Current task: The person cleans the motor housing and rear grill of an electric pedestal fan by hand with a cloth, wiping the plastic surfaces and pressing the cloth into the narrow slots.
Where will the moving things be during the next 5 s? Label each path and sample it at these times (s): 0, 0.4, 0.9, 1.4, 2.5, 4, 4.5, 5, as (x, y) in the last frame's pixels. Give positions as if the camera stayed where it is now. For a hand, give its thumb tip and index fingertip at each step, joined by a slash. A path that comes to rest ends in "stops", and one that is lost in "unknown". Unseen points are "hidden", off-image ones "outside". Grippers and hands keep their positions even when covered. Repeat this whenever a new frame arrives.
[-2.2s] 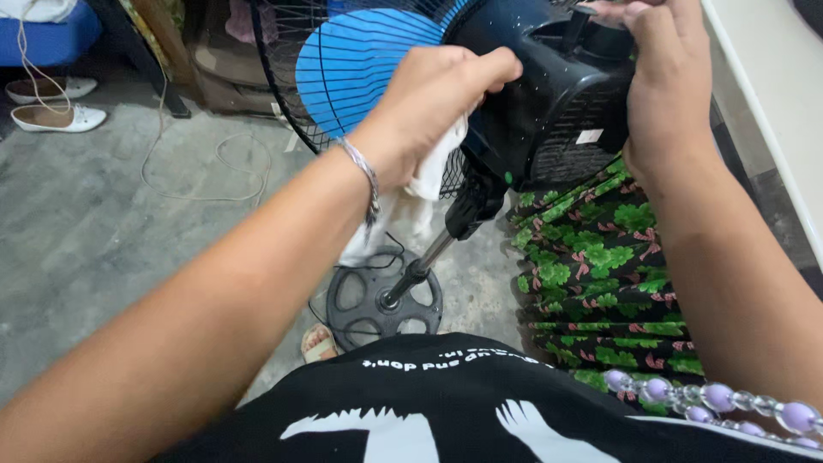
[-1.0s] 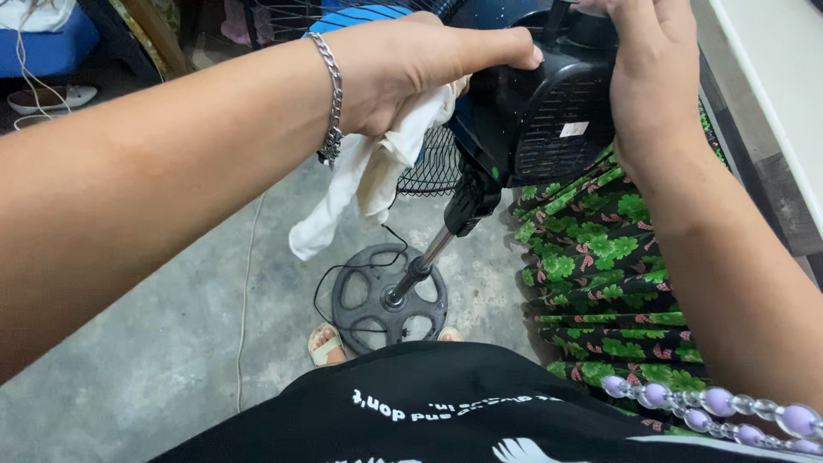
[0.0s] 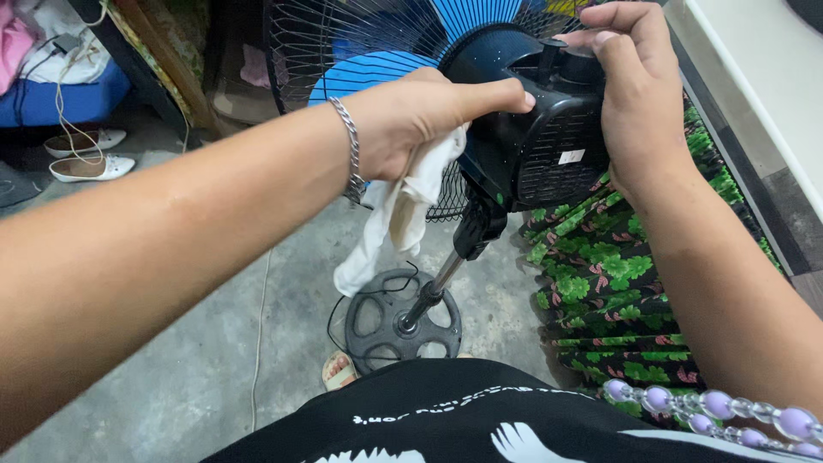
white cloth: (403, 199) (416, 216) (416, 214) (410, 198) (404, 178) (466, 130) (444, 182) (465, 328)
left hand: (521, 106)/(483, 128) (492, 128)/(461, 146) (496, 112)/(472, 140) (496, 107)/(457, 129) (503, 117)/(467, 97) (491, 43)/(500, 37) (419, 72)/(421, 67) (507, 267)/(513, 255)
right hand: (605, 41)/(595, 20) (607, 36)/(596, 16) (606, 36)/(595, 16) (605, 38)/(594, 16) (606, 37)/(593, 18) (598, 35)/(586, 17) (610, 34)/(593, 17) (655, 32)/(663, 3)

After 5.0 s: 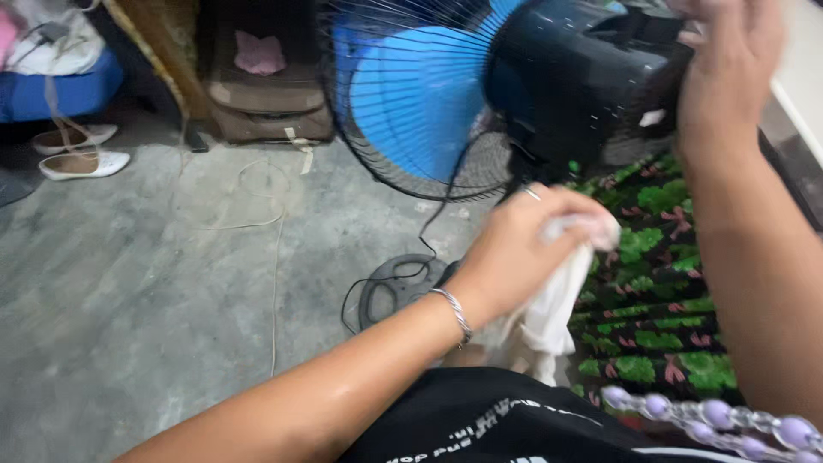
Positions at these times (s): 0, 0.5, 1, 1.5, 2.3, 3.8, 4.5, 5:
white cloth: (556, 293) (558, 220) (615, 212) (596, 198) (633, 158) (640, 148) (651, 141) (654, 141)
left hand: (596, 233)/(598, 222) (572, 143)/(574, 126) (471, 111)/(488, 114) (541, 75)/(555, 59) (550, 74)/(561, 52) (554, 76)/(561, 56) (538, 74)/(553, 60) (539, 87)/(554, 68)
right hand: (726, 6)/outside (566, 200)/(554, 173) (662, 180)/(663, 138) (604, 108)/(651, 77) (587, 118)/(660, 83) (591, 116)/(664, 80) (597, 114)/(666, 75) (599, 114)/(668, 75)

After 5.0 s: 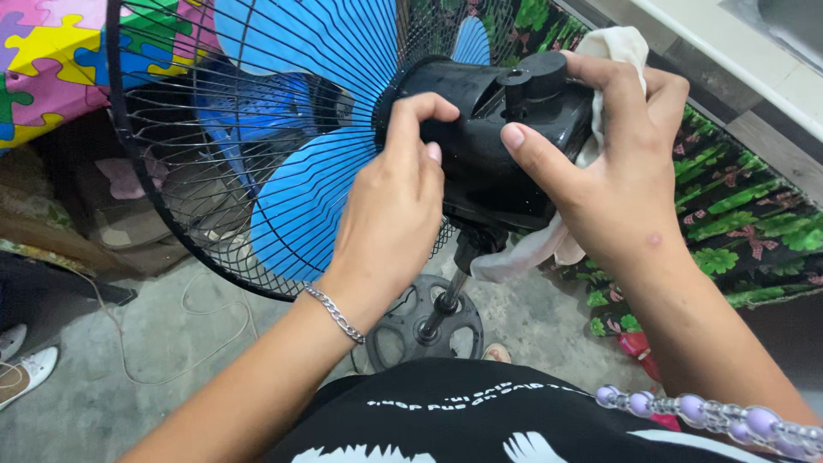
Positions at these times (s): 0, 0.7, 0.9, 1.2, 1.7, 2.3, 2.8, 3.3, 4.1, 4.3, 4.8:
left hand: (430, 144)/(437, 109) (441, 171)/(438, 120) (418, 157)/(408, 109) (422, 165)/(407, 115) (432, 165)/(419, 112) (443, 161)/(437, 107) (449, 172)/(445, 119) (431, 146)/(460, 96) (435, 145)/(465, 94) (436, 149)/(468, 94) (420, 168)/(424, 128)

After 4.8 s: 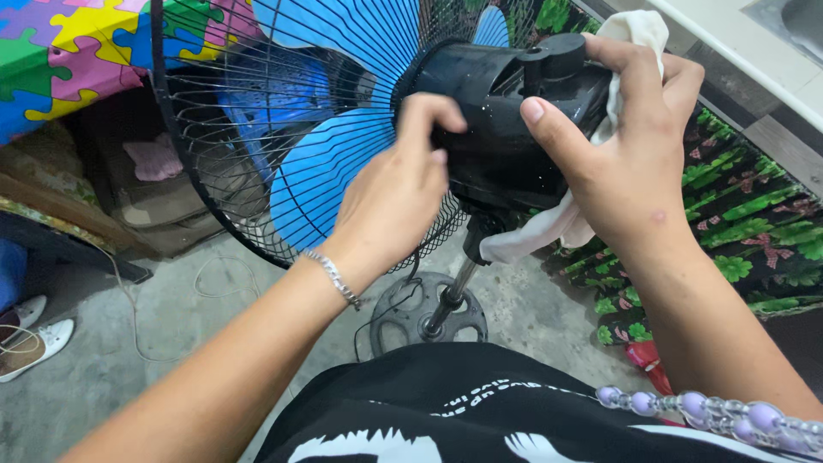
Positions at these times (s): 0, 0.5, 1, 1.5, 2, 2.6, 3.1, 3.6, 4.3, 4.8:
left hand: (437, 151)/(443, 112) (444, 196)/(431, 126) (439, 200)/(431, 130) (445, 207)/(427, 129) (436, 185)/(415, 110) (455, 193)/(443, 118) (474, 205)/(455, 125) (476, 179)/(461, 100) (466, 187)/(454, 107) (441, 204)/(418, 127)
right hand: (532, 118)/(593, 53) (527, 106)/(587, 49) (529, 111)/(588, 45) (535, 110)/(592, 50) (534, 111)/(594, 51) (539, 113)/(599, 45) (539, 109)/(603, 39) stops

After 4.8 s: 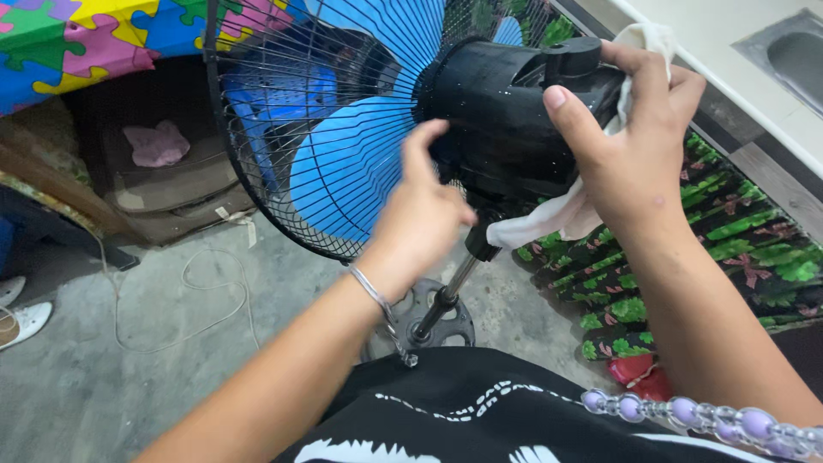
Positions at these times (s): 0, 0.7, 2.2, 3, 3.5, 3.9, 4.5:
left hand: (451, 192)/(435, 119) (458, 192)/(446, 120) (445, 160)/(431, 96) (454, 158)/(441, 92) (464, 176)/(460, 103) (444, 178)/(432, 112) (471, 198)/(460, 122)

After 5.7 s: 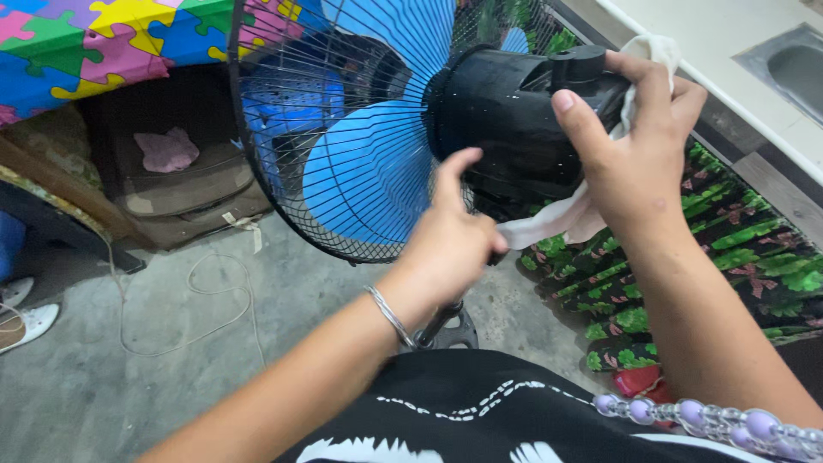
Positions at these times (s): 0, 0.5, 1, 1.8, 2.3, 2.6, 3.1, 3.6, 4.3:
white cloth: (617, 135) (600, 181) (584, 203) (516, 190) (540, 99) (458, 154) (456, 118) (468, 52) (580, 77)
left hand: (493, 229)/(470, 150) (529, 242)/(517, 171) (555, 192)/(558, 174) (515, 181)/(506, 145) (538, 94)/(530, 70) (462, 127)/(449, 120) (455, 109)/(444, 84) (470, 57)/(460, 39) outside
right hand: (563, 108)/(616, 63) (626, 85)/(631, 62) (596, 190)/(630, 181) (543, 145)/(542, 144) (603, 80)/(600, 48) (599, 83)/(597, 51) (598, 90)/(589, 59) (603, 88)/(595, 54) outside

